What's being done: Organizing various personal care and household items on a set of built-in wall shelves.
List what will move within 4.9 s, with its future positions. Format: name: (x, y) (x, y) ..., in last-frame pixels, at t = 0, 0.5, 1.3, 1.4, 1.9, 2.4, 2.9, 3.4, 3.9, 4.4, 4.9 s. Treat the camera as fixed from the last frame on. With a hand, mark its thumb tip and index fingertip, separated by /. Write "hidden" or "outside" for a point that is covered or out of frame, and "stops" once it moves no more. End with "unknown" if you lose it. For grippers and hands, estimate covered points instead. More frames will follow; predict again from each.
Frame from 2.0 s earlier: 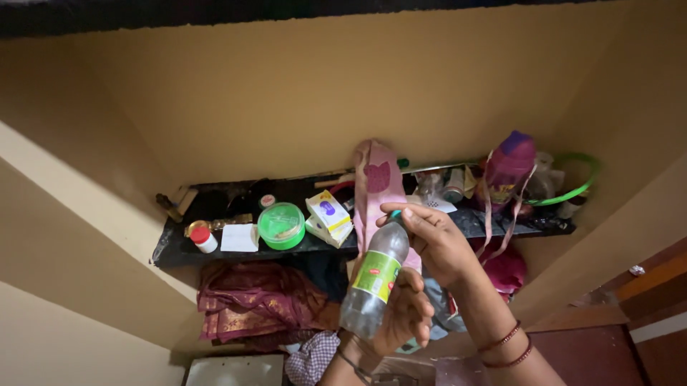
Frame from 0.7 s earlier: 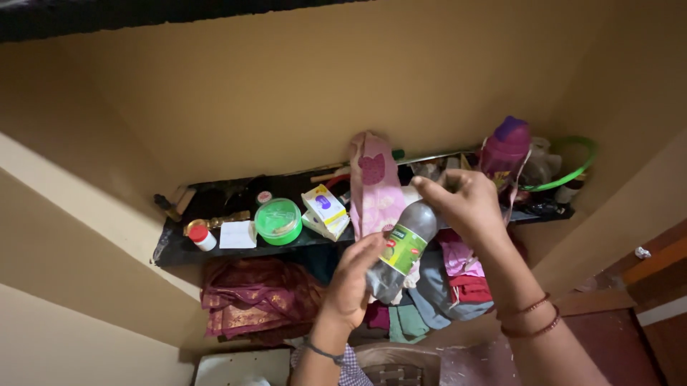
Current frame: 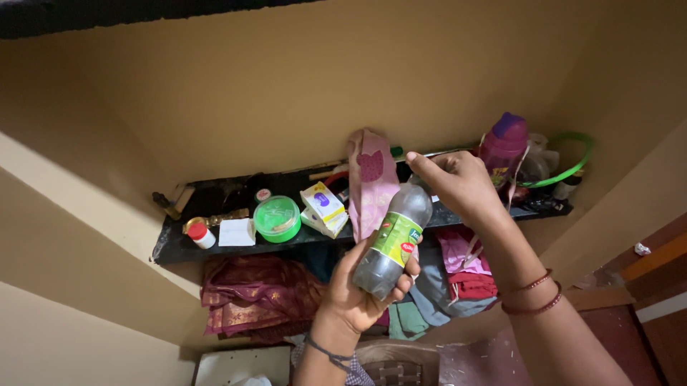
clear plastic bottle with green label: (395, 238) (395, 245) (440, 227) (440, 224) (422, 177) (412, 171) (402, 185) (409, 217) (414, 244) (445, 258) (452, 286)
teal bottle cap: hidden hidden (437, 178) (440, 181) (450, 199) (461, 216) (462, 218) (470, 215) (427, 205) hidden hidden
left hand: (371, 231)/(411, 244) (372, 240)/(420, 245) (472, 302)/(443, 222) (475, 291)/(443, 213) (410, 187)/(397, 157) (373, 159)/(368, 130) (352, 176)/(359, 171) (376, 232)/(364, 206) (391, 256)/(399, 250) (409, 259)/(417, 258) (462, 299)/(439, 270)
right hand: (412, 157)/(425, 180) (420, 157)/(434, 187) (446, 164)/(432, 179) (441, 168)/(429, 182) (453, 180)/(440, 201) (460, 186)/(445, 204) (464, 186)/(454, 221) (474, 180)/(481, 216) (488, 191)/(484, 152) (455, 197)/(466, 210) (473, 238)/(489, 258)

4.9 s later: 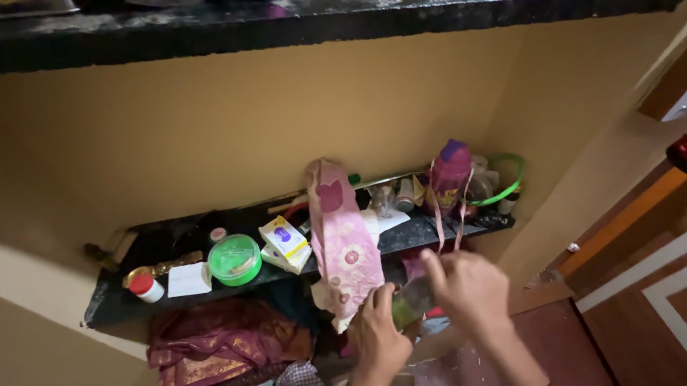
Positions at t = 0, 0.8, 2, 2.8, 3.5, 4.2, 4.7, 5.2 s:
clear plastic bottle with green label: (409, 306) (425, 374) (435, 371) (422, 337) (422, 322) (439, 314) (460, 266) (468, 246)
teal bottle cap: hidden (476, 365) (464, 357) (453, 327) (444, 302) (470, 263) (486, 241) (490, 219)
left hand: (420, 318)/(396, 291) outside/(439, 358) outside/(439, 364) (419, 354)/(411, 329) (423, 343)/(411, 312) (450, 321)/(449, 280) (462, 283)/(451, 255) (474, 269)/(467, 246)
right hand: (423, 255)/(440, 274) (500, 384)/(462, 352) (446, 378)/(457, 350) (436, 306)/(444, 325) (448, 312)/(447, 298) (460, 280)/(464, 283) (485, 229)/(486, 237) (511, 200)/(483, 205)

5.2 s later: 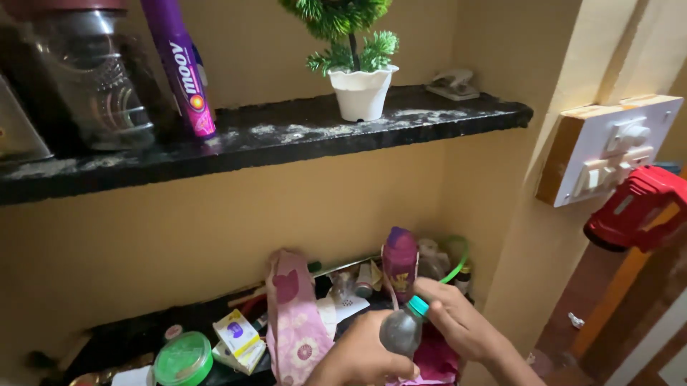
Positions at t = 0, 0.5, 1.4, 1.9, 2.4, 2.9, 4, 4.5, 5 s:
clear plastic bottle with green label: (399, 337) outside outside outside outside outside outside hidden hidden
teal bottle cap: (418, 306) hidden hidden outside hidden hidden outside hidden hidden
left hand: (406, 362)/(401, 336) outside/(394, 371) outside outside outside outside outside outside (280, 348)/(283, 334)
right hand: (420, 287)/(409, 292) (398, 340)/(409, 349) outside outside outside outside outside outside (304, 303)/(303, 286)

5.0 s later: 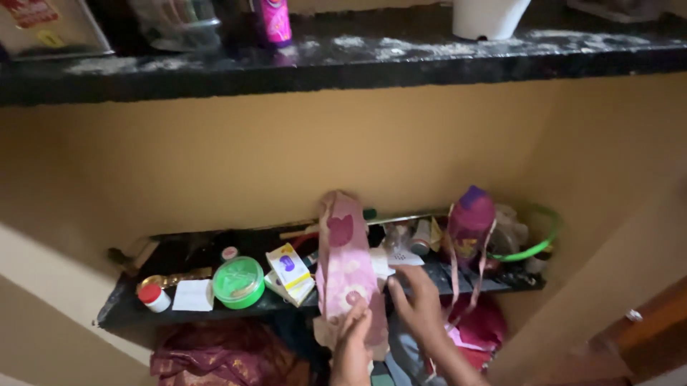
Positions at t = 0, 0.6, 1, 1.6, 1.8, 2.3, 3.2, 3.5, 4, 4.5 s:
pink floral cloth: (348, 270) (359, 301) (370, 359) (371, 365) (371, 368) outside outside (354, 372) (348, 382) outside
small crumpled plastic packet: (398, 238) (398, 238) (428, 264) (413, 308) (405, 340) (414, 349) (420, 356) (425, 362) (420, 370) (402, 367)
left hand: (361, 311)/(363, 298) (364, 347)/(340, 316) (357, 362)/(354, 349) unknown
right hand: (394, 280)/(395, 264) (383, 306)/(379, 297) (423, 280)/(414, 264) (423, 295)/(415, 291) (415, 321)/(404, 316) (421, 336)/(423, 326) (436, 342)/(430, 333) (438, 344)/(432, 333) (438, 351)/(431, 340) (431, 362)/(426, 331)

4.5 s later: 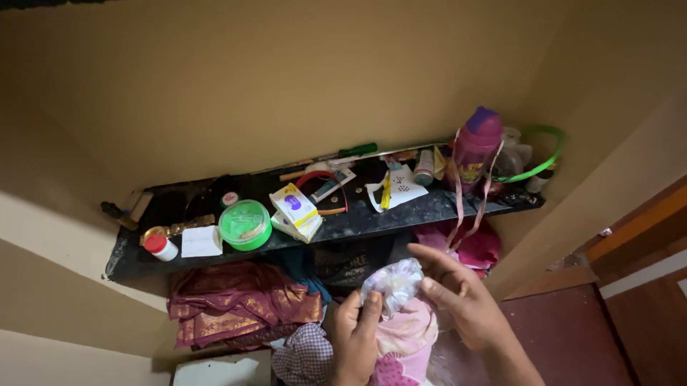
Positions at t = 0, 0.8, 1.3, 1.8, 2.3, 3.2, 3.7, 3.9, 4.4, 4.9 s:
pink floral cloth: (403, 343) (399, 345) (400, 345) (397, 345) (361, 319) (349, 320) (325, 310) (325, 310) (325, 310) hidden
small crumpled plastic packet: (392, 285) (394, 292) (395, 292) (398, 293) (413, 272) (406, 289) (381, 300) (364, 309) (342, 310) (353, 302)
left hand: (376, 292)/(386, 295) (372, 297)/(384, 298) (373, 296)/(388, 297) (376, 293)/(383, 301) (329, 287)/(333, 288) (370, 293)/(374, 290) (378, 308)/(367, 291) (362, 316)/(354, 293) (330, 328)/(327, 292) (348, 327)/(335, 287)
right hand: (424, 279)/(415, 251) (417, 294)/(408, 267) (418, 289)/(410, 268) (415, 300)/(405, 269) (429, 281)/(429, 271) (420, 300)/(421, 293) (391, 317)/(387, 286) (378, 311)/(372, 300) (370, 303)/(359, 297) (380, 297)/(368, 286)

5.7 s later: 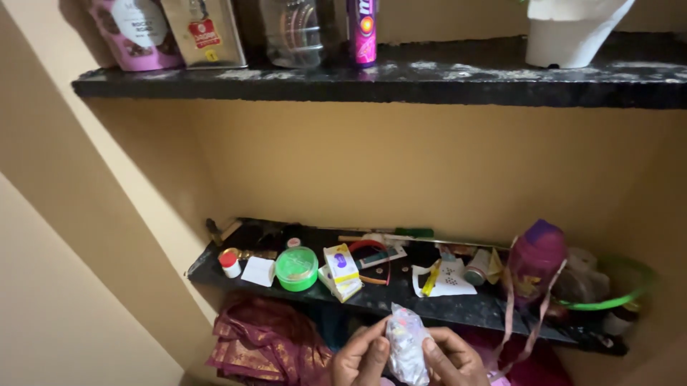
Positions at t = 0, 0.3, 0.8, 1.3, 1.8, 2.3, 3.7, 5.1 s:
small crumpled plastic packet: (407, 343) (387, 315) (370, 287) (339, 245) (288, 167) (291, 51) (412, 65) (408, 54)
small white and green container: (478, 267) (478, 267) (478, 267) hidden hidden hidden hidden (442, 274)
left hand: (387, 345)/(389, 319) (382, 329)/(376, 292) (344, 293)/(340, 269) (276, 233)/(286, 220) (198, 172)/(210, 166) (187, 99)/(171, 77) (338, 107)/(320, 62) (382, 315)/(387, 301)
right hand: (427, 342)/(416, 335) (411, 323)/(405, 311) (395, 294)/(399, 275) (308, 266)/(310, 235) (266, 160)/(258, 156) (249, 36)/(259, 15) (418, 54)/(402, 38) (444, 283)/(469, 288)

